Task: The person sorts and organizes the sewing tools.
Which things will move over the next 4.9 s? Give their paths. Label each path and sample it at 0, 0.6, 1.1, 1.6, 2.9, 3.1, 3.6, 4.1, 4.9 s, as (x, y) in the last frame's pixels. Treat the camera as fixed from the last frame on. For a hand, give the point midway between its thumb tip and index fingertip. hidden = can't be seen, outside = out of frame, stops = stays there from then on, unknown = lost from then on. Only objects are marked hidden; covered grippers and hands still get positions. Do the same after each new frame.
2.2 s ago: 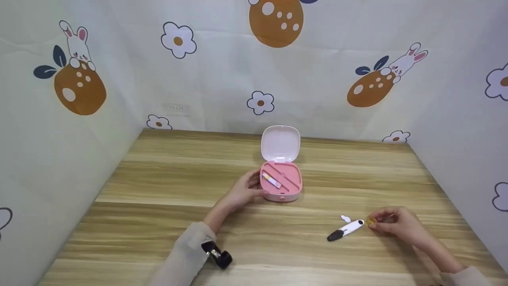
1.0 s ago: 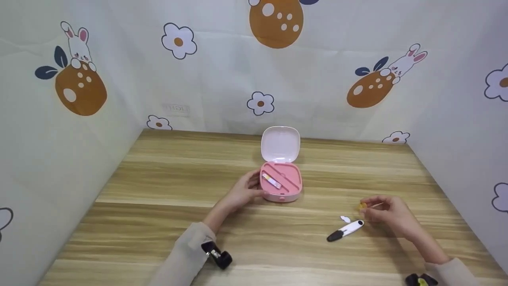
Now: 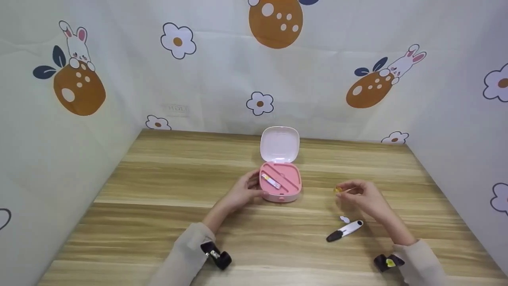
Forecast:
orange thimble ring: (338, 191) (324, 185) (311, 182) (298, 182) (274, 182) (273, 182) (271, 183) stops
right hand: (334, 194) (320, 189) (307, 185) (295, 185) (271, 185) (270, 186) stops

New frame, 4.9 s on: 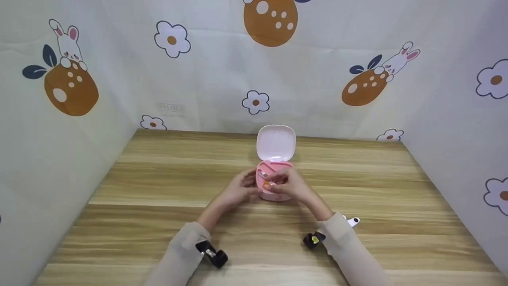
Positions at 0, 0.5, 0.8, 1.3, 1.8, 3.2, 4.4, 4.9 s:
right hand: (264, 187) (266, 186) (266, 187) (272, 182) (286, 174) (332, 202) (336, 230) (335, 229)

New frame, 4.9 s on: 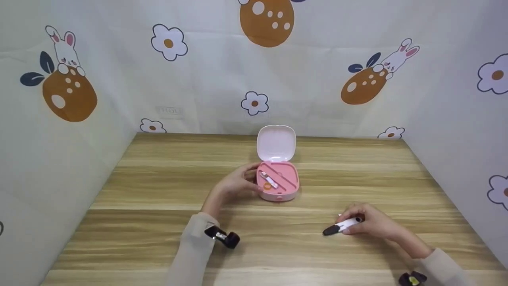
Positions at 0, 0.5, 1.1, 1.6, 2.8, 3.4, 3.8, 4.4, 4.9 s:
white thread snips with black cap: (343, 226) (342, 221) (336, 213) (327, 203) (301, 183) (292, 180) (288, 178) (282, 176) (279, 174)
right hand: (337, 229) (338, 226) (333, 217) (324, 206) (300, 189) (291, 185) (286, 183) (279, 181) (274, 179)

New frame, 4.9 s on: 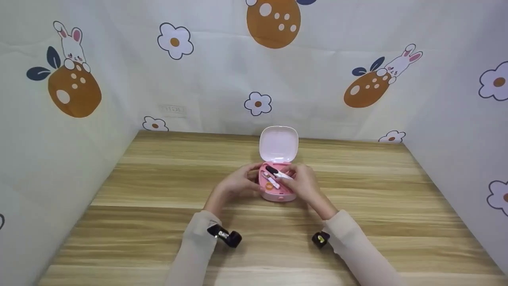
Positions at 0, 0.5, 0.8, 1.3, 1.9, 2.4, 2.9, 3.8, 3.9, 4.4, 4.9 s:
right hand: (276, 179) (276, 179) (276, 179) (280, 181) (287, 183) (295, 186) (307, 191) (331, 204) (332, 206) (338, 215) (339, 220)

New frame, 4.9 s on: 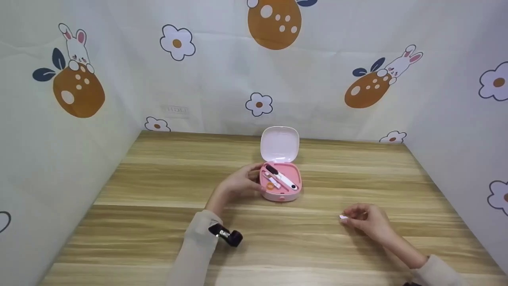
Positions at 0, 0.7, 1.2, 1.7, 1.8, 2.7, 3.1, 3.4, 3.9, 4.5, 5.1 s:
small white needle threader: (344, 218) (343, 218) (344, 218) (345, 217) (345, 216) (341, 205) (333, 195) (328, 190) (317, 182) (306, 175) (297, 175)
right hand: (340, 220) (339, 222) (341, 222) (340, 221) (340, 221) (337, 208) (329, 199) (325, 194) (315, 186) (304, 178) (295, 178)

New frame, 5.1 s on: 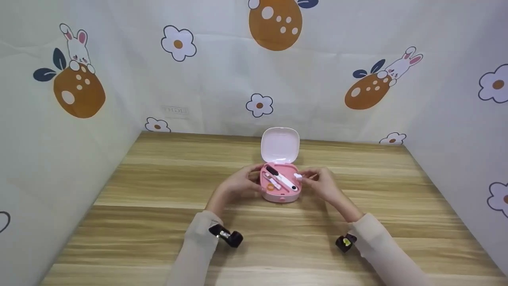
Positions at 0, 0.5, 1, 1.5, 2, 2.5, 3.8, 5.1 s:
left hand: (262, 179) (262, 180) (262, 179) (261, 177) (256, 167) (257, 149) (264, 136) (272, 137)
right hand: (295, 179) (292, 180) (292, 179) (294, 175) (297, 168) (299, 152) (293, 136) (295, 138)

